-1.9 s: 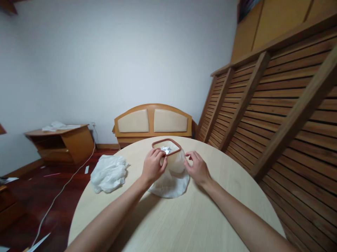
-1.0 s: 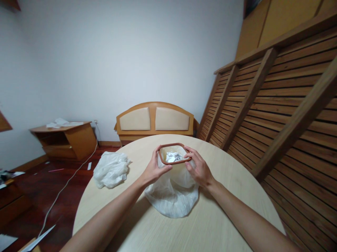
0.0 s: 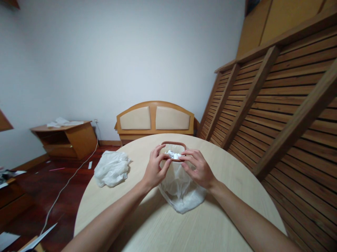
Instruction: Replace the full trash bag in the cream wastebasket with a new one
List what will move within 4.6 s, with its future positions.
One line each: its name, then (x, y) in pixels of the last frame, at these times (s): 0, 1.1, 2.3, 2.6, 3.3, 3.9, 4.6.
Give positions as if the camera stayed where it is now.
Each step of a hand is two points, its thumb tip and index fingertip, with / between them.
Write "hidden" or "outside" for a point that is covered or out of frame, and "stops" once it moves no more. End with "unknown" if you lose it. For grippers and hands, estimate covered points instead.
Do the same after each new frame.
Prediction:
white trash bag with crumpled paper inside: (177, 181) (179, 184) (179, 185) (179, 185) (180, 185) (181, 185) (182, 186)
left hand: (170, 160)/(171, 159) (174, 164)/(177, 164) stops
right hand: (182, 163)/(178, 159) (179, 167)/(179, 164) (179, 166)/(180, 166) (179, 167)/(180, 166) (180, 166)/(179, 166) (180, 167)/(180, 165) (185, 165)/(186, 145)

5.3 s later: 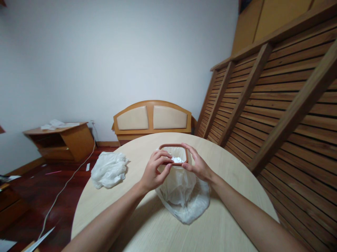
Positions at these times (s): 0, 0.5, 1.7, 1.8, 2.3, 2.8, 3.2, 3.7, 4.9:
brown plastic rim ring: (173, 154) (174, 154) (174, 153) (175, 153) (177, 156) (178, 157) (187, 148) (198, 146) (208, 155)
left hand: (171, 164)/(175, 164) (171, 164)/(174, 164) (170, 165)/(174, 163) (169, 164)/(172, 157) (167, 170)/(163, 146) (170, 174)/(165, 148) (169, 165)/(167, 150) (170, 166)/(169, 167) (170, 166)/(169, 168)
right hand: (181, 164)/(181, 144) (181, 165)/(181, 144) (181, 165)/(182, 142) (183, 165)/(183, 142) (189, 169)/(183, 143) (189, 176)/(183, 143) (195, 163)/(193, 138) (201, 152)/(205, 142) (203, 162)/(207, 156)

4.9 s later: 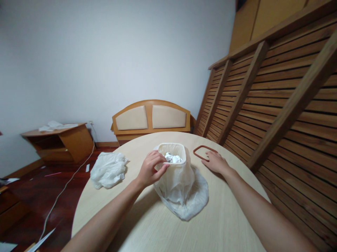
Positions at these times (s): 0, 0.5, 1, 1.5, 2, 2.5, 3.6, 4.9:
brown plastic rim ring: (205, 153) (207, 152) (214, 150) stops
small cream wastebasket: (173, 173) (174, 173) (173, 173) (173, 173) (172, 171) (165, 162) (166, 159) (166, 159)
white trash bag with crumpled paper inside: (179, 183) (179, 183) (178, 182) (178, 182) (177, 180) (169, 166) (166, 158) (167, 159)
left hand: (168, 164)/(167, 166) (169, 164)/(167, 167) (168, 164)/(167, 167) (167, 164)/(166, 167) (167, 163)/(167, 164) (163, 157)/(166, 150) (168, 168)/(170, 167) (160, 171)/(159, 172)
right hand: (202, 160)/(206, 154) (198, 164)/(201, 160) (206, 160)/(211, 156) (210, 156)/(216, 152) (201, 151)/(204, 145) (176, 183)/(178, 182) (175, 167)/(174, 167) (182, 162)/(180, 163)

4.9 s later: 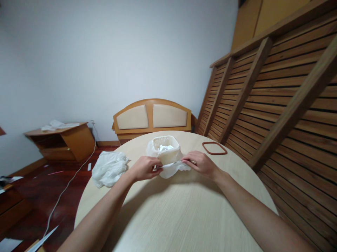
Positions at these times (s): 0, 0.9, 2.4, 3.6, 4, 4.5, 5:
small cream wastebasket: (167, 158) (167, 158) (167, 158) (170, 168) (170, 169) (169, 170) (169, 172)
left hand: (161, 170)/(159, 171) (155, 166)/(155, 166) (157, 158)/(163, 152) (163, 163)/(168, 164) (172, 173)/(177, 174) (171, 181)/(179, 172) (167, 164)/(174, 159)
right hand: (183, 161)/(181, 163) (189, 152)/(184, 152) (185, 158)/(182, 159) (186, 157)/(183, 157) (178, 163)/(172, 159) (180, 161)/(176, 161) (180, 166)/(175, 166)

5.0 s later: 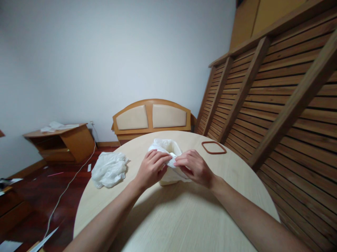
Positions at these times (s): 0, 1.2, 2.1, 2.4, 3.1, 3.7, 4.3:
small cream wastebasket: (168, 172) (171, 174) (172, 174) (172, 175) (174, 175) (175, 176) (177, 177)
white trash bag with crumpled paper inside: (168, 157) (170, 158) (172, 160) (172, 160) (176, 162) stops
left hand: (166, 163)/(173, 159) (167, 166)/(171, 166) (164, 165)/(170, 165) (164, 165)/(170, 165) (170, 175)/(174, 163) (169, 173)/(173, 172) (169, 166)/(173, 167)
right hand: (179, 165)/(174, 166) (177, 162)/(174, 162) (181, 166)/(175, 162) (181, 162)/(174, 162) (179, 164)/(178, 163) (180, 162)/(174, 161) (182, 160)/(177, 159)

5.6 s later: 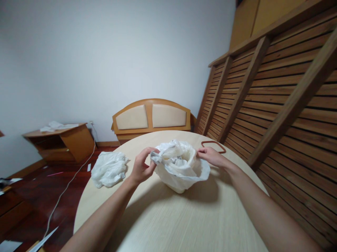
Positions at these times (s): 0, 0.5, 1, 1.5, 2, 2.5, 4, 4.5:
small cream wastebasket: (178, 178) (179, 177) (169, 168) (168, 169) (168, 169) (168, 169) hidden hidden
white trash bag with crumpled paper inside: (180, 165) (185, 160) (181, 154) (182, 148) (184, 145) (178, 153) (174, 160) (170, 155)
left hand: (157, 157)/(159, 156) (168, 165)/(171, 164) (161, 156)/(162, 155) (153, 154)/(155, 151) (155, 155)/(156, 154) (162, 165)/(165, 163) (165, 163)/(169, 152) (168, 165)/(171, 159)
right hand: (194, 154)/(194, 158) (198, 139)/(196, 140) (205, 138)/(203, 138) (213, 135)/(211, 133) (221, 135)/(219, 132) (210, 137)/(210, 132) (185, 176)/(181, 180) (174, 175)/(172, 165)

